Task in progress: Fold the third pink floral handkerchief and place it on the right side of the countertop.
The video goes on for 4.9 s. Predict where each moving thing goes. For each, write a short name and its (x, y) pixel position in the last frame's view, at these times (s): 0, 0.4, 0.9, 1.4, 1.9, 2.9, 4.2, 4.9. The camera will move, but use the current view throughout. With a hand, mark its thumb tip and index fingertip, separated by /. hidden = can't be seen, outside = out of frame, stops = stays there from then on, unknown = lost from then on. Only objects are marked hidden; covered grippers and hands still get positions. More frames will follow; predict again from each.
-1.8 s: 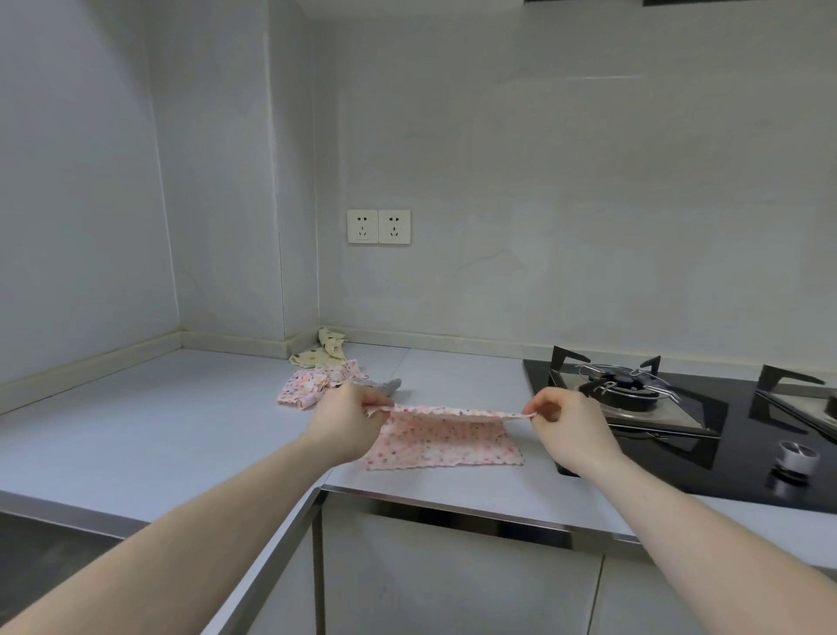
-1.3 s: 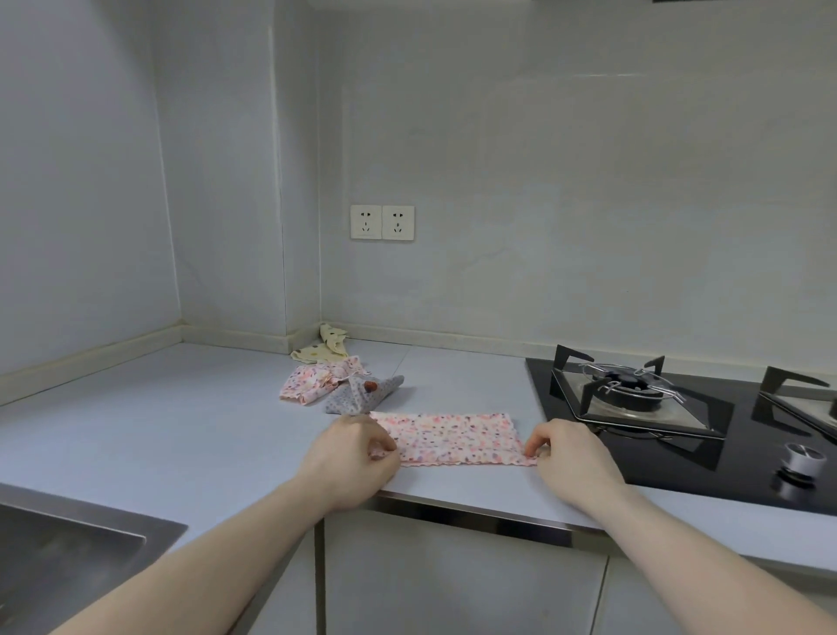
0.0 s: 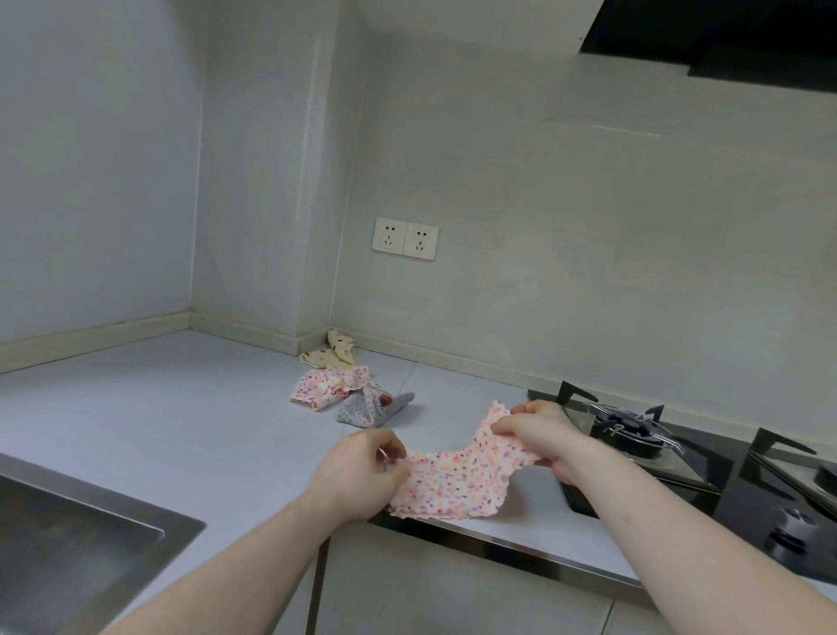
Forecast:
pink floral handkerchief: (460, 477) (430, 481) (430, 480) (427, 480) (430, 474) (430, 474) (461, 436) outside
left hand: (400, 465)/(403, 459) (379, 450)/(389, 442) (403, 441)/(389, 425) (402, 472)/(396, 433) (410, 462)/(397, 428) (392, 455)/(407, 457) (440, 447)/(429, 446) (776, 305)/(763, 284)
right hand: (495, 433)/(506, 420) (431, 442)/(438, 424) (461, 443)/(473, 438) (452, 460)/(459, 436) (457, 452)/(455, 438) (476, 467)/(464, 461) (474, 483)/(469, 465) outside

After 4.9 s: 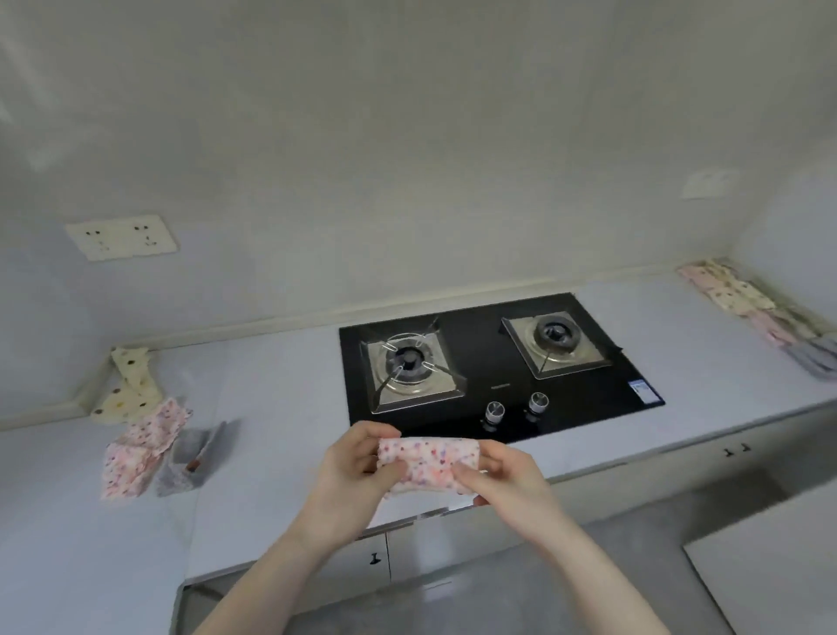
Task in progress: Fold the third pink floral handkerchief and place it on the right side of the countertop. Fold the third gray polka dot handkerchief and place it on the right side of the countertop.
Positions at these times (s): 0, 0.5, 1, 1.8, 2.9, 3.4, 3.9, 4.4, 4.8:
pink floral handkerchief: (429, 463) (718, 422) (781, 361) (759, 316) (713, 272) (713, 272) hidden hidden hidden
left hand: (402, 470)/(400, 443) (680, 418)/(666, 421) (738, 347)/(726, 357) (713, 307)/(710, 305) (701, 302)/(694, 302) (691, 345)/(679, 342) (647, 430)/(631, 421) (513, 524)/(499, 514) (360, 542)/(342, 534)
right hand: (453, 464)/(451, 455) (730, 438)/(725, 429) (797, 377)/(789, 369) (763, 331)/(762, 333) (693, 299)/(688, 301) (687, 348)/(673, 338) (637, 385)/(615, 367) (507, 446)/(481, 428) (370, 459)/(347, 446)

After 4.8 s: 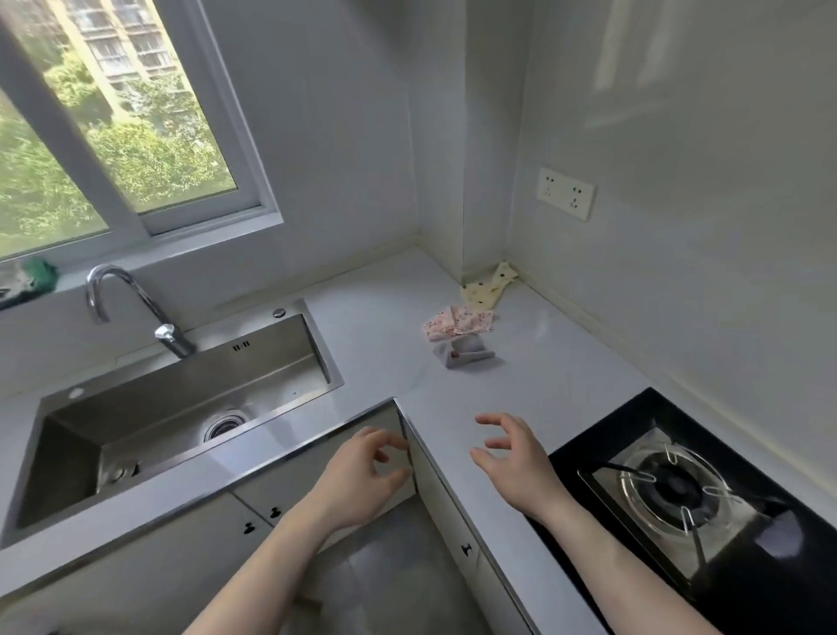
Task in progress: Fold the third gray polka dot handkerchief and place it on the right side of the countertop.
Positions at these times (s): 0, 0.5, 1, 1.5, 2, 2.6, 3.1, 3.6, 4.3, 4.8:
gray polka dot handkerchief: (463, 351) (463, 351) (463, 351) (454, 357) (452, 358) (445, 372) (452, 377) (456, 377) (448, 380) (448, 380)
left hand: (408, 467)/(410, 451) (410, 360)/(415, 353) (414, 363)/(423, 345) (415, 368)/(421, 344) (418, 369)/(419, 363) (408, 367)/(407, 365) (414, 381)/(416, 376) (412, 368)/(416, 358) (415, 374)/(425, 369) (416, 373)/(425, 370)
right hand: (476, 448)/(476, 421) (448, 367)/(457, 351) (442, 355)/(455, 333) (445, 368)/(446, 368) (446, 367)/(446, 371) (434, 392)/(433, 395) (443, 394)/(434, 384) (451, 388)/(440, 384) (425, 382)/(432, 390) (432, 386)/(423, 391)

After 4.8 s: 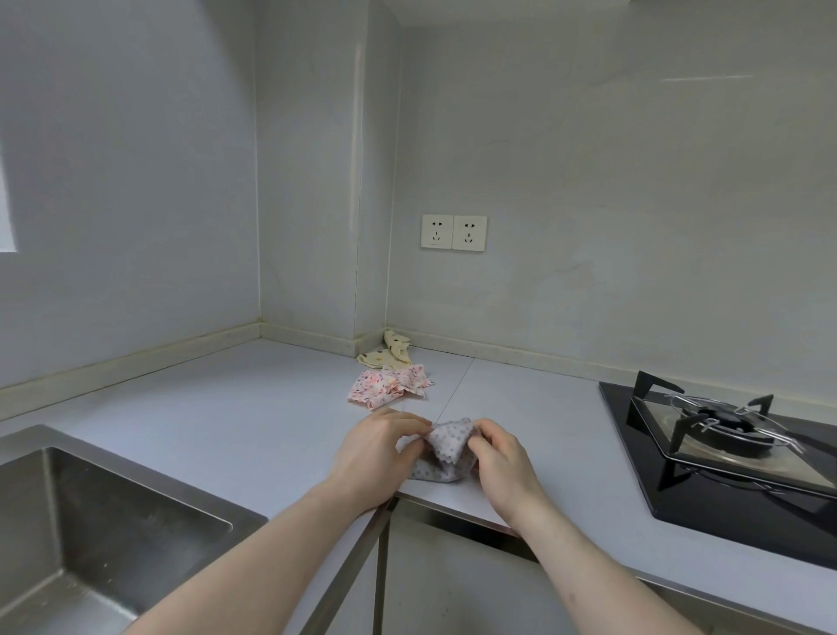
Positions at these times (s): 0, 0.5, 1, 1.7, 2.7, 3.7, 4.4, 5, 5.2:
gray polka dot handkerchief: (445, 450) (439, 444) (453, 438) (469, 442) (492, 447) (506, 478) (514, 480) (525, 475) (519, 479)
left hand: (420, 435)/(433, 423) (428, 434)/(423, 434) (404, 419)/(416, 406) (419, 316)/(422, 344) (423, 385)/(433, 362) (438, 447)/(425, 475) (492, 497)/(495, 455) (452, 474)/(449, 455) (454, 476)/(454, 467)
right hand: (467, 436)/(460, 448) (441, 450)/(443, 443) (510, 428)/(500, 427) (563, 334)/(564, 363) (558, 381)/(562, 386) (587, 496)/(587, 504) (563, 461)/(592, 442) (583, 435)/(596, 429) (557, 421)/(569, 411)

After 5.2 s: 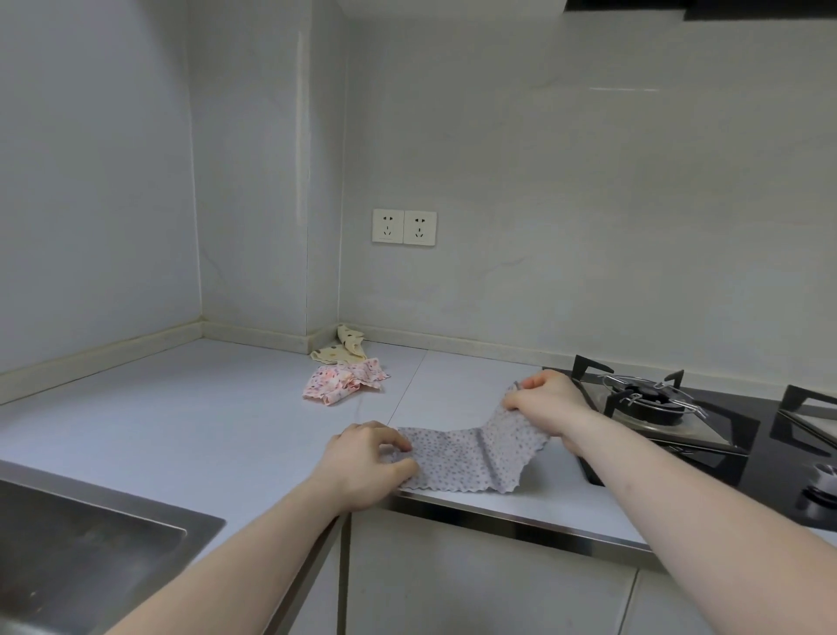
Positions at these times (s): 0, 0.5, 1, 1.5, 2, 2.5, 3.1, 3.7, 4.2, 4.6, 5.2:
gray polka dot handkerchief: (473, 458) (431, 466) (428, 453) (428, 463) (428, 460) (423, 443) (418, 448) (419, 452) (408, 448) (409, 456) (642, 296)
left hand: (413, 461)/(413, 454) (393, 442)/(396, 466) (403, 455)/(392, 454) (401, 447)/(396, 456) (391, 440)/(407, 424) (392, 436)/(405, 427) (393, 424)/(385, 449) (403, 439)/(400, 452) (397, 439)/(386, 417) (389, 462)/(379, 447) (625, 272)/(590, 291)
right hand: (506, 402)/(516, 392) (414, 422)/(423, 414) (450, 426)/(468, 419) (447, 437)/(455, 441) (450, 444)/(448, 425) (458, 444)/(452, 428) (451, 460)/(451, 459) (427, 451)/(447, 462) (429, 465)/(444, 462) (427, 482)/(443, 479) (685, 299)/(655, 297)

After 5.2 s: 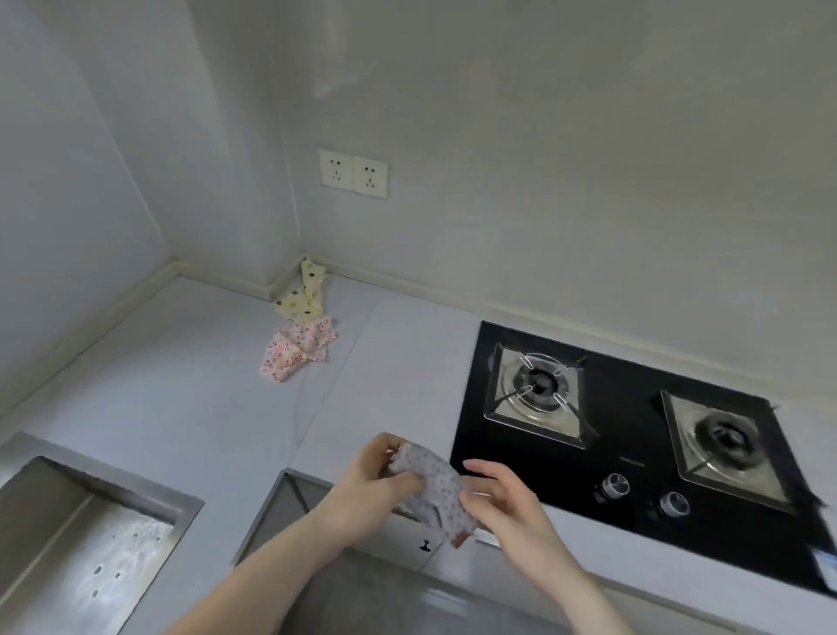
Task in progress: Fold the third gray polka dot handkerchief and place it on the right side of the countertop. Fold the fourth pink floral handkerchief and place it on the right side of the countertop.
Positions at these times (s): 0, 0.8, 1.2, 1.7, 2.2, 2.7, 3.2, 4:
gray polka dot handkerchief: (435, 490) (705, 506) outside outside outside outside outside hidden
left hand: (420, 484)/(410, 466) (686, 471)/(676, 469) outside/(819, 500) outside outside outside outside outside
right hand: (463, 498)/(461, 471) (729, 529)/(721, 526) outside outside outside outside outside outside

